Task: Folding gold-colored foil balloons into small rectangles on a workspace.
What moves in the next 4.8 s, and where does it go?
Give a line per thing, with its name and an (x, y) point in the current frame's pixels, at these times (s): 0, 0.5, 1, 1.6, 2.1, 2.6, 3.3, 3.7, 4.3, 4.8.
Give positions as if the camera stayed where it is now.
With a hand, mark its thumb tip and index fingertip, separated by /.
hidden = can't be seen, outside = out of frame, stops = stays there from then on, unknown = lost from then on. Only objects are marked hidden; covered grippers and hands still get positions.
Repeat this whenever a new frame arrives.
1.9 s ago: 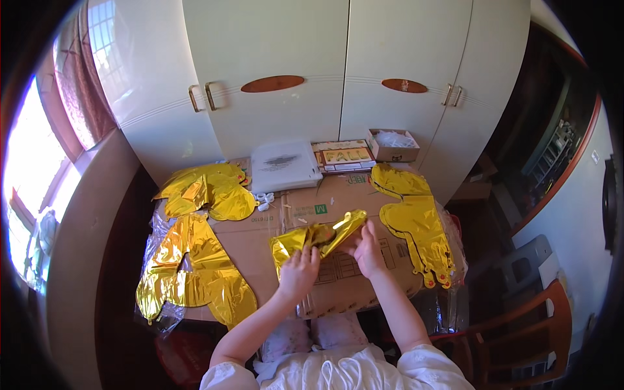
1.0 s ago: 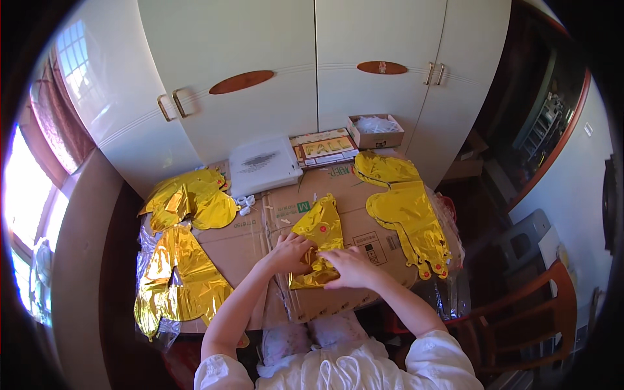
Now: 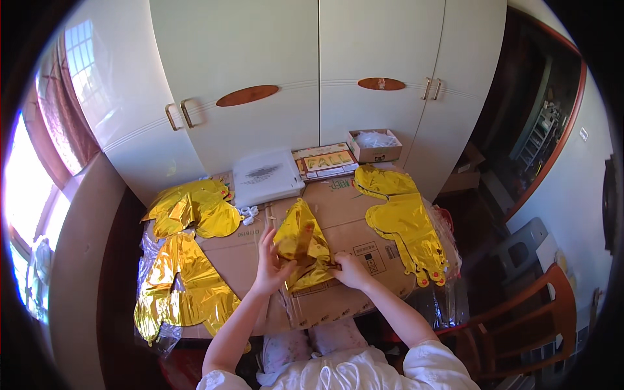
gold foil letter A balloon: (303, 246) (307, 258) (299, 243) (314, 254) (318, 241) (319, 246) (326, 246) (326, 245) (318, 241) (313, 235)
left hand: (294, 264)/(280, 234) (310, 315)/(312, 306) (314, 325)/(312, 312) (317, 323)/(322, 303) (316, 324)/(323, 303) (317, 324)/(324, 303) (324, 328)/(322, 298) (281, 291)/(271, 274) (268, 303)/(252, 283) (299, 317)/(291, 296)
right hand: (329, 273)/(327, 257) (348, 276)/(341, 269) (299, 278)/(291, 243) (343, 247)/(341, 229) (314, 272)/(310, 254) (358, 240)/(362, 224) (330, 286)/(337, 278) (303, 326)/(298, 293) (312, 261)/(316, 251) (297, 252)/(303, 247)

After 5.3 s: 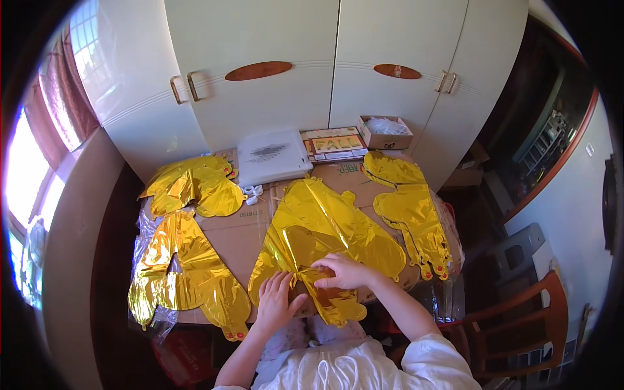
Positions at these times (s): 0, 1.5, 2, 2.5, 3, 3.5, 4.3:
gold foil letter A balloon: (327, 229) (320, 229) (321, 230) (326, 229) (315, 229) (277, 260) (277, 260)
gold foil letter L balloons: (322, 268) (314, 273) (312, 273) (309, 265) (309, 268) (311, 267) (327, 275)
left hand: (304, 297)/(290, 273) (290, 314)/(285, 294) (296, 316)/(290, 298) (286, 308)/(271, 285) (314, 341)/(309, 308) (295, 336)/(306, 322) (314, 343)/(321, 334)
right hand: (317, 285)/(317, 262) (340, 306)/(358, 285) (349, 321)/(351, 320) (316, 321)/(312, 302) (333, 260)/(333, 238) (339, 267)/(340, 245) (373, 271)/(367, 263)

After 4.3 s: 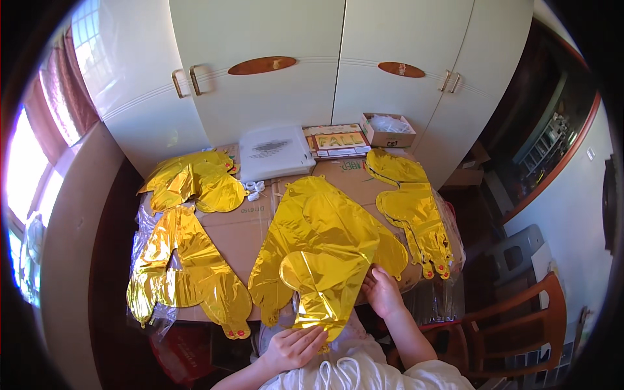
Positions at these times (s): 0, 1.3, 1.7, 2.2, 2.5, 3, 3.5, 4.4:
gold foil letter L balloons: (330, 273) (389, 241) (349, 232) (327, 236) (331, 236) (332, 224) (340, 231) (330, 239)
left hand: (316, 341)/(324, 332) (339, 334)/(350, 325) (332, 326)/(335, 318) (324, 323)/(330, 321) (331, 315)/(338, 315) (351, 279)/(356, 276) (349, 281)/(358, 282) (337, 296)/(346, 304)
right hand: (375, 269)/(369, 261) (408, 209)/(416, 196) (319, 202)/(322, 194) (289, 220)/(290, 214) (289, 220)/(289, 215) (333, 247)/(337, 230) (387, 258)/(390, 240) (360, 272)/(362, 253)

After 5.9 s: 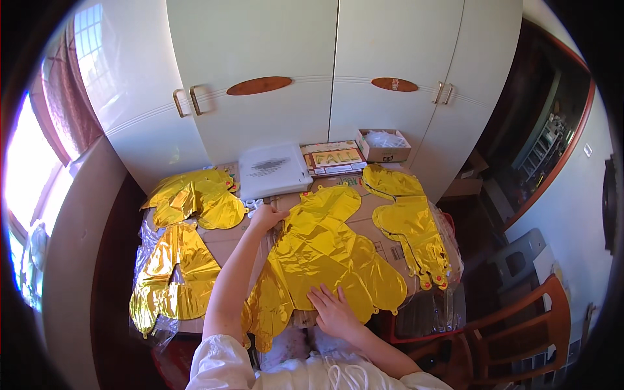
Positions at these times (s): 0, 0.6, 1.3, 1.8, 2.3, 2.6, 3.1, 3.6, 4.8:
gold foil letter L balloons: (324, 249) (330, 253) (332, 253) (336, 255) (348, 246) (347, 248) (348, 246) (347, 246) (347, 254)
left hand: (284, 215)/(275, 218) (293, 217)/(288, 217) (295, 209)/(292, 213) (295, 210)/(292, 213) (298, 213)/(294, 215) (295, 216)/(291, 218) (297, 216)/(292, 215) (294, 216)/(291, 214) (291, 201)/(288, 196)
right hand: (318, 314)/(311, 293) (372, 291)/(379, 271) (362, 307)/(373, 291) (354, 328)/(349, 325) (392, 296)/(394, 301) (395, 299)/(396, 305) (398, 296)/(400, 301) (398, 296)/(400, 300) (398, 306)/(395, 309)

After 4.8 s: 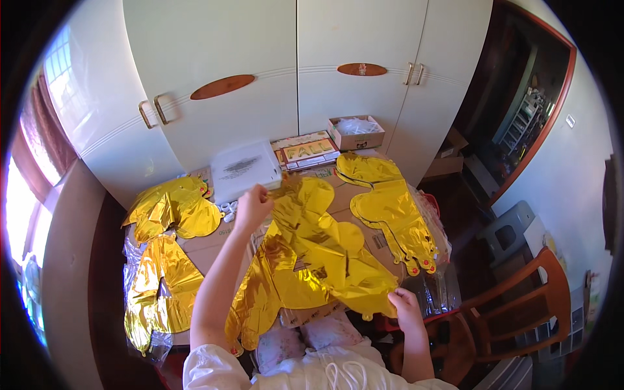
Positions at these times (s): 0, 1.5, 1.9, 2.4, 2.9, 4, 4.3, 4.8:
gold foil letter L balloons: (330, 249) (334, 263) stops
left hand: (268, 199)/(265, 195) (305, 209)/(300, 203) (306, 208)/(301, 200) (307, 207)/(302, 199) (304, 206)/(300, 199) (300, 210)/(300, 206) (302, 210)/(301, 206) (300, 206)/(298, 201)
right hand: (388, 296)/(386, 299) (390, 304)/(386, 300) (387, 301)/(384, 303) (387, 301)/(391, 298) (379, 311)/(386, 306) (390, 296)/(387, 296) (393, 291)/(391, 292) (385, 306)/(397, 298)

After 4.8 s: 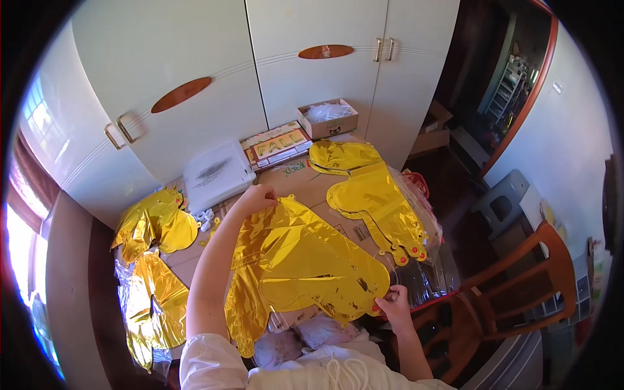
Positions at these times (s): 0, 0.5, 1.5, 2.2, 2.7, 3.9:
gold foil letter L balloons: (314, 261) (317, 262) (317, 259) (320, 260) (318, 259) (286, 248)
left hand: (275, 204)/(273, 199) (278, 203)/(276, 199) (283, 195)/(280, 192) (286, 194)/(282, 190) (282, 189)/(276, 175) (245, 262)/(236, 244)
right hand: (376, 299)/(389, 289) (378, 300)/(388, 291) (393, 290)/(401, 284) (401, 286)/(400, 287) (402, 285)/(406, 278) (292, 257)/(287, 232)

